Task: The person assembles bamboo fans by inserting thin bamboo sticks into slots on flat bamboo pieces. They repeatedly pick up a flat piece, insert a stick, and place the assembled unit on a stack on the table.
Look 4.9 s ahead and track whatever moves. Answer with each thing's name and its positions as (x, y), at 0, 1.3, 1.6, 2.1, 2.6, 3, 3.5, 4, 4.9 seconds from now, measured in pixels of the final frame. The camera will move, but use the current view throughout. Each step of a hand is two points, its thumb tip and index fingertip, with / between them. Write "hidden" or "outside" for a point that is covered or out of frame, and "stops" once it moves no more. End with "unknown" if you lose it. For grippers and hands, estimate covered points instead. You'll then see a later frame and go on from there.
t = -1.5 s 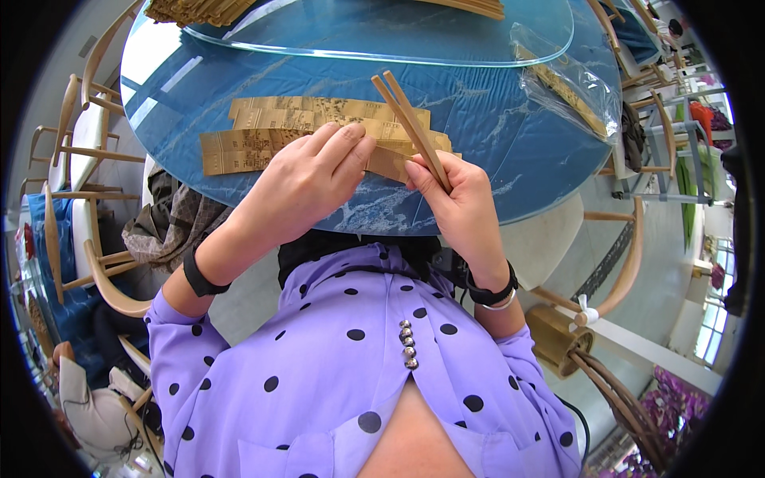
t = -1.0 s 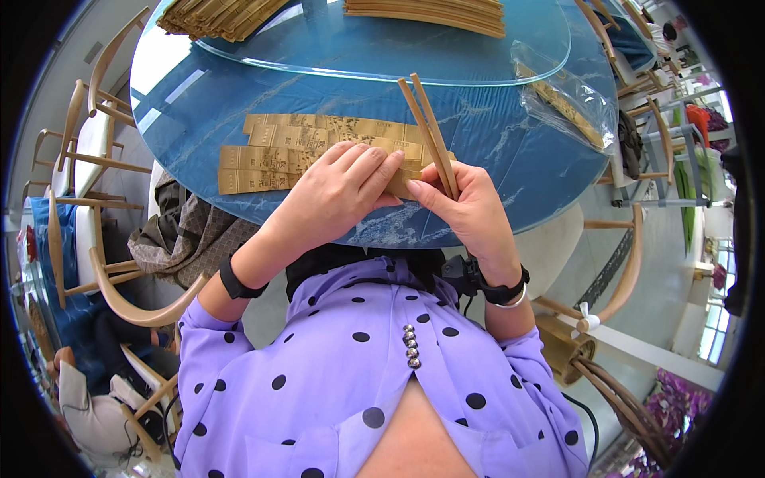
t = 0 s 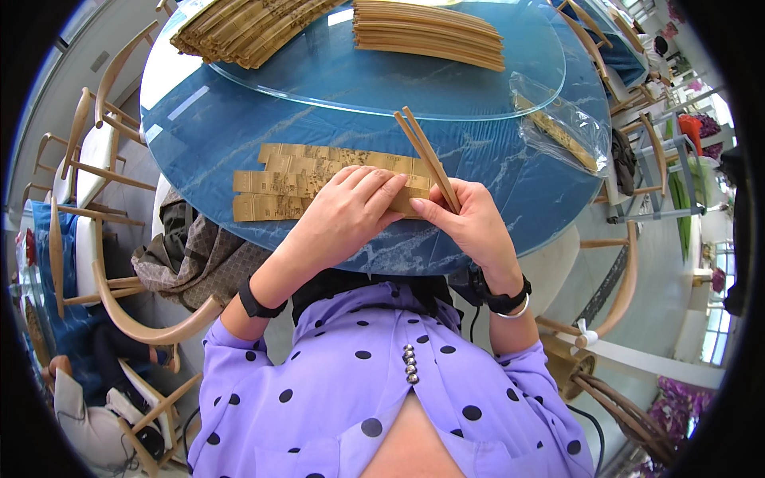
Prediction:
gold paper chopstick sleeve: (323, 185) (333, 183) (339, 165) (338, 190) (324, 199) (324, 188) (324, 172) (329, 173) (338, 172)
pair of wooden chopsticks: (445, 188) (464, 193) (463, 194) (461, 198) (443, 204) (461, 209) (461, 201) (466, 207) (508, 219)
left hand: (399, 217)/(403, 178) (395, 212)/(395, 173) (375, 191)/(380, 146) (405, 239)/(418, 182) (409, 246)/(400, 203) (418, 237)/(404, 210) (413, 219)/(404, 196) (403, 217)/(401, 186) (405, 215)/(402, 177)
right hand: (414, 202)/(426, 210) (436, 200)/(429, 207) (439, 201)/(442, 202) (428, 226)/(416, 227) (412, 224)/(406, 223) (422, 217)/(416, 210) (421, 209)/(420, 206) (427, 205)/(426, 203) (482, 221)/(498, 206)

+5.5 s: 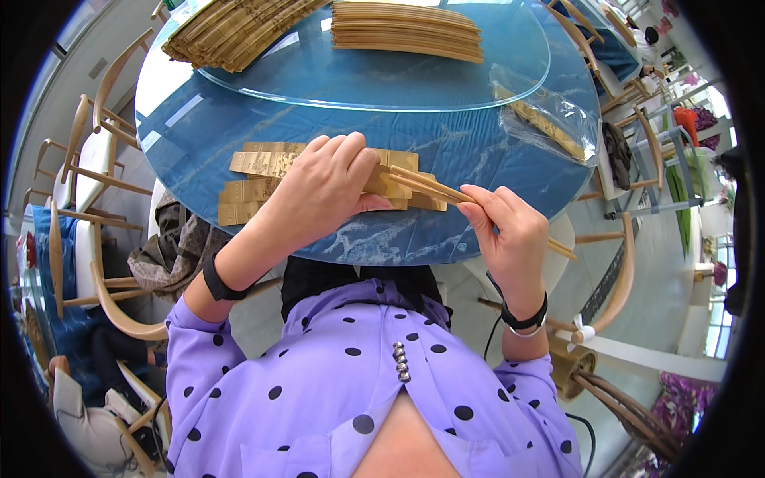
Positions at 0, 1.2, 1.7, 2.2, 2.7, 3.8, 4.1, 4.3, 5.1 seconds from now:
gold paper chopstick sleeve: (313, 165) (342, 172) (341, 176) (360, 164) (323, 203) (312, 211) (293, 200) (291, 197) (299, 162)
pair of wooden chopsticks: (480, 206) (433, 208) (431, 203) (430, 198) (425, 207) (434, 203) (463, 214) (458, 216) (442, 209)
left hand: (390, 205)/(366, 165) (367, 208)/(381, 208) (370, 206)/(376, 216) (373, 202)/(375, 215) (374, 215)/(387, 192) (375, 232)/(374, 201) (356, 217)/(351, 182) (355, 211)/(347, 174) (349, 177)/(359, 181)
right hand: (457, 206)/(469, 192) (400, 229)/(389, 225) (399, 220)/(394, 213) (396, 219)/(393, 217) (396, 231)/(394, 230) (405, 223)/(410, 219) (443, 215)/(465, 211) (435, 219)/(455, 213) (418, 218)/(435, 195)

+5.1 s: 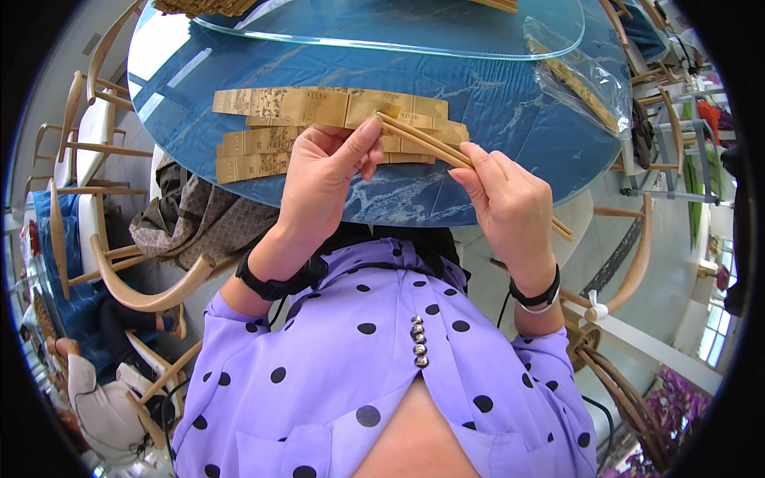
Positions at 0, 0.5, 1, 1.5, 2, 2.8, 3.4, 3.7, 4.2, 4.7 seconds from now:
gold paper chopstick sleeve: (308, 105) (306, 104) (308, 118) (322, 119) (323, 110) (253, 75) (284, 73) (329, 65) (351, 80) (289, 77)
pair of wooden chopsticks: (476, 165) (467, 174) (465, 187) (458, 188) (441, 182) (400, 152) (406, 156) (421, 158) (427, 160) (387, 134)
left hand: (370, 122)/(381, 128) (343, 110)/(381, 143) (376, 124)/(401, 157) (365, 132)/(384, 167) (368, 133)/(384, 177) (263, 89)/(291, 109) (325, 102)/(353, 127) (352, 93)/(372, 121) (380, 116)/(387, 141) (304, 72)/(353, 88)
right hand: (448, 174)/(469, 149) (434, 179)/(451, 158) (425, 180)/(445, 168) (425, 188)/(443, 170) (416, 185)/(431, 170) (463, 219)/(468, 187) (454, 218)/(462, 189) (455, 219)/(466, 205) (451, 213)/(464, 199) (462, 205)/(469, 179)

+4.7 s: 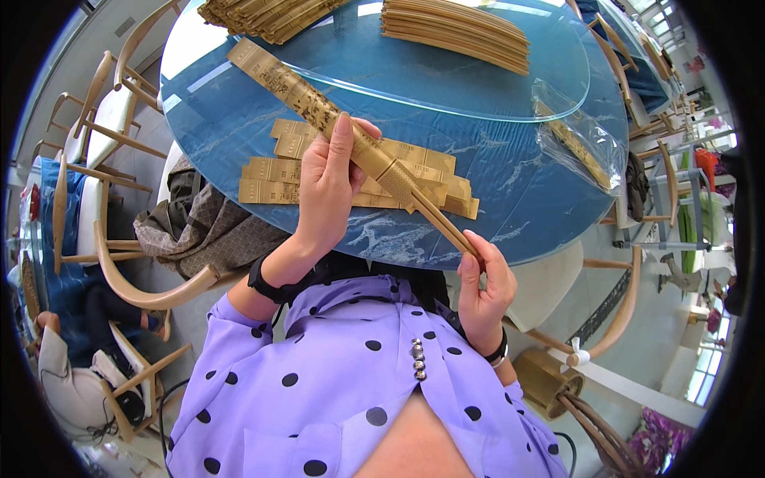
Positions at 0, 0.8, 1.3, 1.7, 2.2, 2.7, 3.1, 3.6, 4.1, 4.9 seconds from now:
gold paper chopstick sleeve: (325, 119) (334, 101) (345, 112) (348, 120) (357, 128) (369, 124) (368, 124) (386, 82) outside hidden
pair of wooden chopsticks: (400, 182) (383, 164) (374, 157) (368, 156) (365, 149) (372, 139) (371, 137) hidden hidden hidden
left hand: (339, 118)/(378, 138) (358, 124)/(389, 145) (368, 137)/(393, 162) (370, 145)/(392, 170) (367, 137)/(391, 168) (379, 141)/(392, 175) (377, 144)/(388, 177) (396, 124)/(391, 156) outside (302, 26)/(300, 5)
right hand: (459, 251)/(467, 229) (432, 256)/(436, 233) (426, 262)/(433, 247) (421, 261)/(430, 247) (403, 251)/(416, 240) (395, 249)/(408, 240) (392, 246)/(405, 236) (383, 220)/(373, 187) (472, 86)/(476, 79) (455, 59)/(466, 52)

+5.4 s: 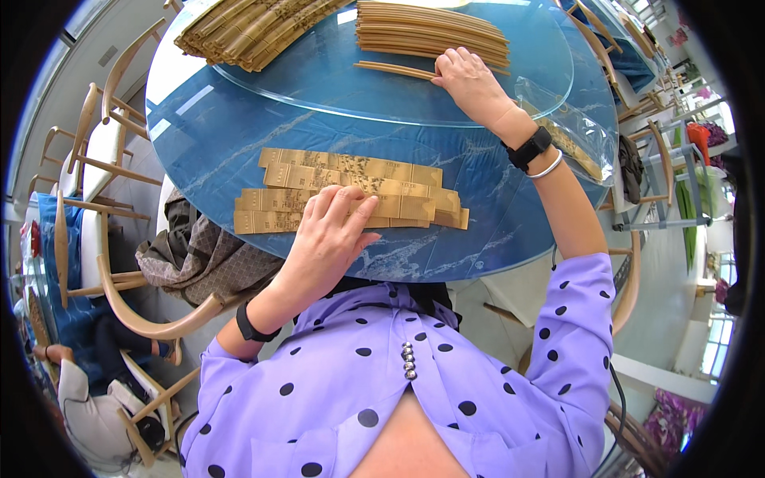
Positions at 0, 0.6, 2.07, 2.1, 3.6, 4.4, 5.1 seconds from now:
gold paper chopstick sleeve: (335, 203) (333, 204) (362, 203) (362, 204) (369, 192) (372, 197) (357, 179)
pair of wooden chopsticks: (430, 76) (450, 174) (452, 219) (450, 221) (451, 220) (464, 219) (520, 243)
left hand: (373, 237)/(375, 199) (391, 210)/(391, 195) (413, 240)/(417, 221) (413, 242)/(418, 225) (424, 256)/(425, 236) (421, 258)/(439, 227) (403, 230)/(419, 192)
right hand: (433, 81)/(442, 71) (431, 189)/(450, 183) (425, 254)/(421, 248) (425, 253)/(421, 247) (425, 241)/(432, 239) (435, 246)/(432, 236) (508, 249)/(528, 237)

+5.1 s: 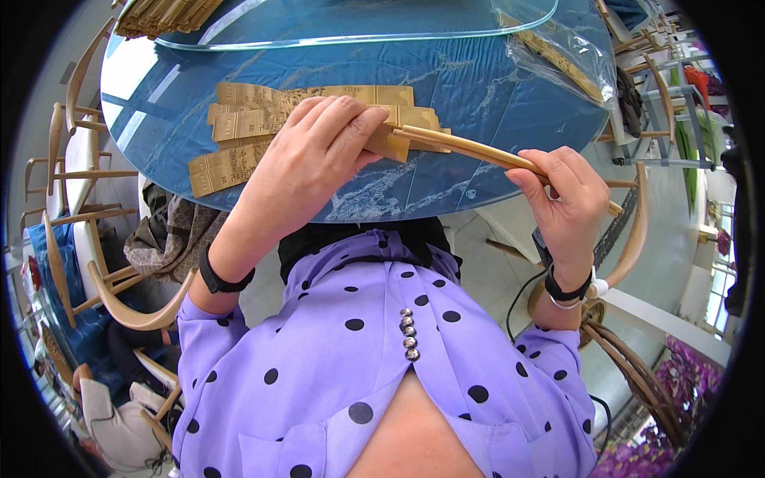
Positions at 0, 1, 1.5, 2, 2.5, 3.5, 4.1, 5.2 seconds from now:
gold paper chopstick sleeve: (308, 110) (286, 115) (307, 110) (311, 106) (250, 90) (276, 100) (279, 90) (255, 96)
pair of wooden chopsticks: (516, 164) (461, 177) (432, 190) (415, 180) (374, 145) (363, 141) (361, 137) (330, 137)
left hand: (370, 160)/(381, 112) (333, 129)/(364, 164) (357, 143)/(386, 160) (366, 143)/(380, 162) (307, 116)/(333, 126) (310, 117)/(345, 123) (312, 122)/(334, 143) (261, 96)/(309, 110)
right hand: (502, 171)/(526, 156) (452, 180)/(461, 163) (434, 207)/(437, 167) (429, 208)/(433, 168) (457, 205)/(455, 185) (443, 206)/(441, 186) (437, 205)/(437, 187) (404, 215)/(428, 224)

